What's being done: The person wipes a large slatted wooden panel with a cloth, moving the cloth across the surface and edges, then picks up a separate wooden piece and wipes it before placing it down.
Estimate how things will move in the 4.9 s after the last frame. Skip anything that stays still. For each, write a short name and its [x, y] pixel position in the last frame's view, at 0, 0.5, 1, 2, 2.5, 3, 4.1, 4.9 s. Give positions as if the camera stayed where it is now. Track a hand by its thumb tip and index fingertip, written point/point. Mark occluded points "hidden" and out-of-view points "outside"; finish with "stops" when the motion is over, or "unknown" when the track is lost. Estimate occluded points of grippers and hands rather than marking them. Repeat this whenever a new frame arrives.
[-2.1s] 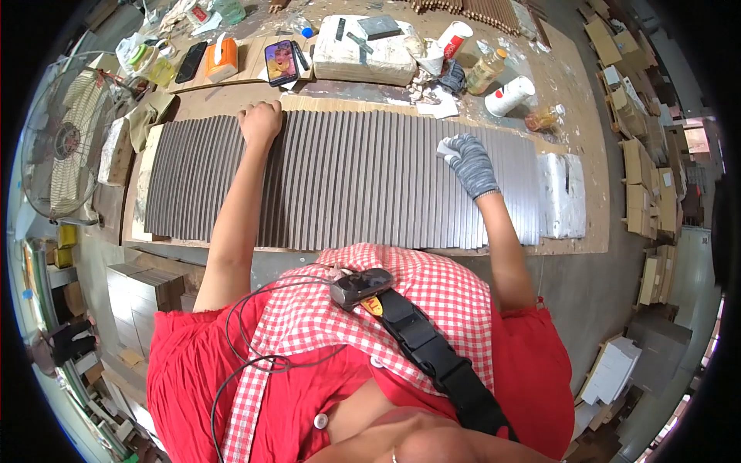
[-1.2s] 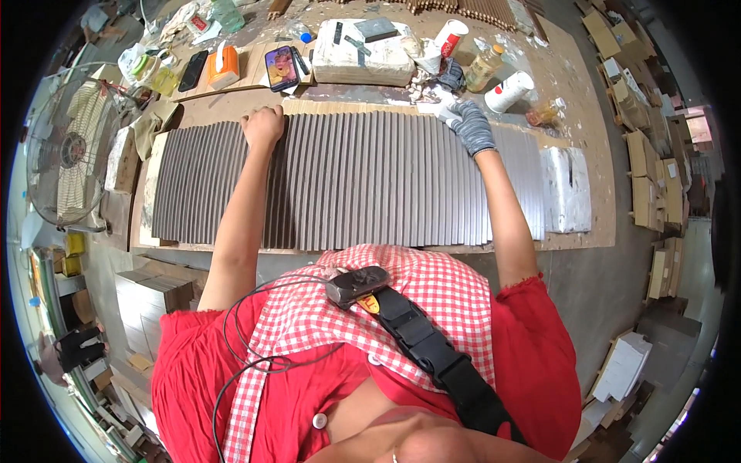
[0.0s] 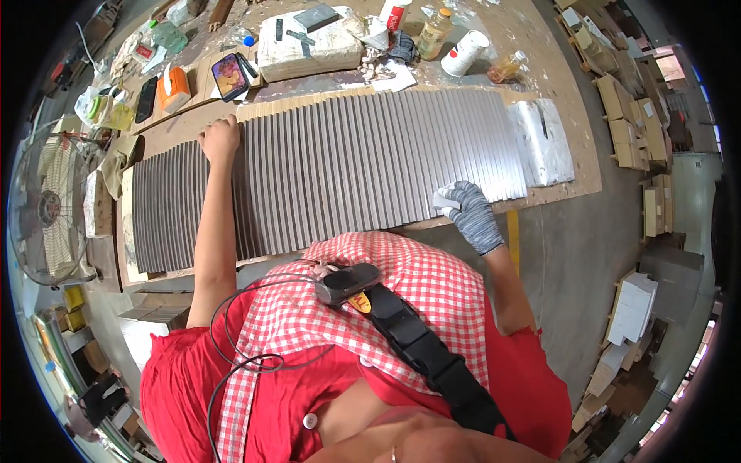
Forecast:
small white wiping pad: [443, 199] [426, 122] [418, 93] [419, 111] [437, 197] [438, 194] [411, 83] [429, 115]
right hand: [446, 209]/[443, 192] [425, 130]/[425, 118] [418, 97]/[418, 85] [417, 117]/[419, 105] [442, 207]/[440, 190] [442, 205]/[438, 189] [409, 89]/[413, 78] [428, 123]/[431, 111]

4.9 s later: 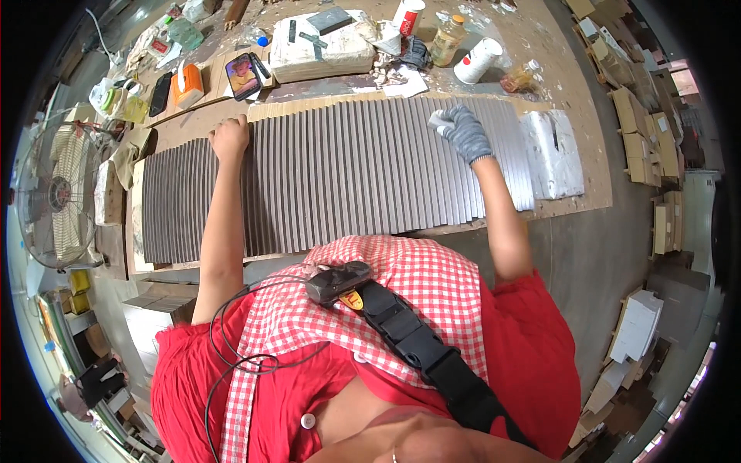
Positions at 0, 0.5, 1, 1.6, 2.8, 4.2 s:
small white wiping pad: [439, 120] [452, 225] [459, 182] [447, 87] [454, 228] [443, 143]
left hand: [241, 118]/[234, 125] [236, 121]/[232, 120] [231, 120]/[228, 113] [238, 119]/[234, 123] [229, 121]/[227, 117] [202, 101]/[190, 109]
right hand: [438, 128]/[441, 117] [455, 233]/[455, 217] [466, 195]/[458, 179] [449, 94]/[448, 84] [458, 235]/[458, 221] [441, 149]/[443, 139]

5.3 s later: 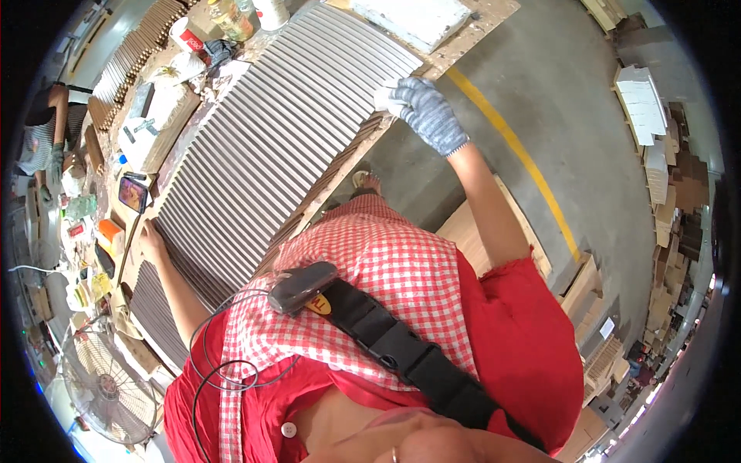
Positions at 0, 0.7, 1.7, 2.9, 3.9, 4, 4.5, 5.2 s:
small white wiping pad: [387, 100] [265, 17] [334, 128] [268, 93] [267, 55] [279, 65] [381, 128] [284, 38]
left hand: [145, 219]/[150, 223] [228, 97]/[209, 85] [193, 132]/[174, 122] [215, 124]/[193, 116] [216, 129]/[194, 122] [217, 129]/[195, 123] [219, 131]/[196, 124] [207, 136]/[185, 128]
right hand: [396, 106]/[388, 93] [263, 28]/[267, 16] [350, 138]/[335, 130] [262, 108]/[269, 93] [269, 61]/[269, 50] [281, 73]/[283, 63] [393, 139]/[377, 126] [280, 70]/[290, 62]

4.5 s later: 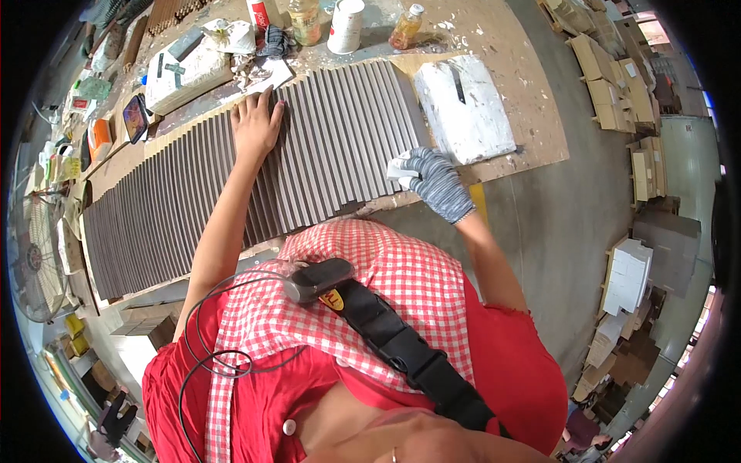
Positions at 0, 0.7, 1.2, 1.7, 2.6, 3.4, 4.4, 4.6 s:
small white wiping pad: [399, 169] [366, 66] [388, 154] [395, 161] [382, 96] [430, 195] [385, 64] [402, 58]
left hand: [280, 104]/[266, 87] [264, 102]/[250, 84] [263, 103]/[252, 85] [264, 107]/[251, 89] [280, 109]/[268, 90] [270, 108]/[260, 89] [415, 197]/[424, 186] [413, 196]/[423, 185]
right hand: [404, 181]/[398, 166] [349, 88]/[358, 87] [379, 168]/[381, 162] [388, 173]/[391, 166] [379, 104]/[381, 93] [432, 202]/[427, 187] [378, 68]/[382, 60] [400, 57]/[396, 56]

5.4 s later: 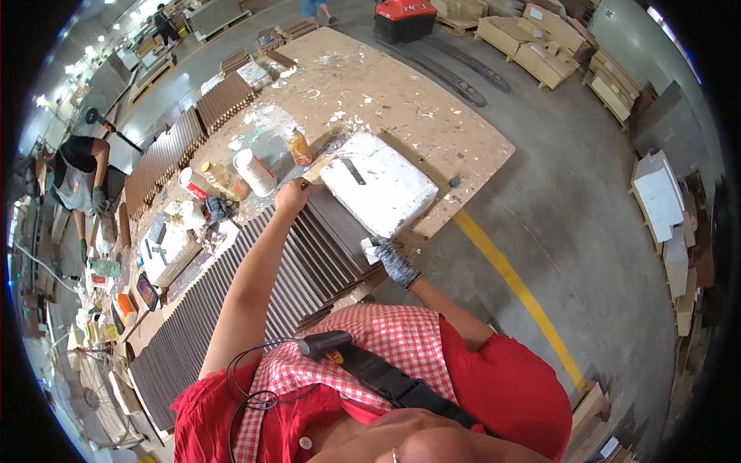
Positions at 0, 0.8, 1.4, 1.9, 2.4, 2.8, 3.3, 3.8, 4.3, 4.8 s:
small white wiping pad: [369, 249] [341, 210] [341, 239] [331, 265] [337, 264] [389, 271] [363, 225] [376, 226] [383, 224] [390, 222]
left hand: [310, 189]/[307, 185] [329, 269]/[298, 238] [209, 340]/[193, 338] [214, 336]/[196, 334] [220, 329]/[200, 329] [250, 325]/[222, 319] [183, 305]/[166, 301] [181, 295]/[172, 294] [166, 283]/[160, 271] [168, 281]/[161, 268]
right hand: [370, 250]/[362, 243] [346, 216]/[334, 202] [346, 246]/[340, 232] [340, 271]/[327, 257] [343, 268]/[333, 254] [392, 272]/[381, 257] [360, 230]/[360, 218] [375, 230]/[377, 217] [383, 229]/[387, 215] [389, 227]/[393, 213]

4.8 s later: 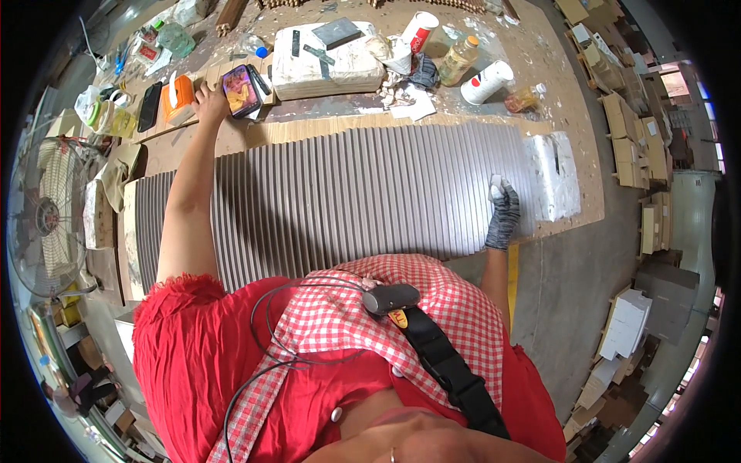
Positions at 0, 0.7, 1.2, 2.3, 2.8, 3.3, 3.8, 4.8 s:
small white wiping pad: [496, 186] [498, 183] [499, 180] [502, 172] [433, 135] [428, 186] [418, 214] [417, 102]
left hand: [219, 95]/[219, 78] [227, 122]/[223, 104] [228, 122]/[222, 105] [261, 140]/[250, 123] [263, 137]/[251, 127] [247, 138]/[237, 130] [240, 138]/[233, 131] [251, 135]/[240, 129]
right hand: [494, 190]/[501, 181] [498, 185]/[503, 177] [499, 182]/[504, 173] [500, 176]/[504, 166] [436, 140]/[436, 124] [430, 196]/[429, 178] [423, 226]/[418, 205] [418, 103]/[414, 96]

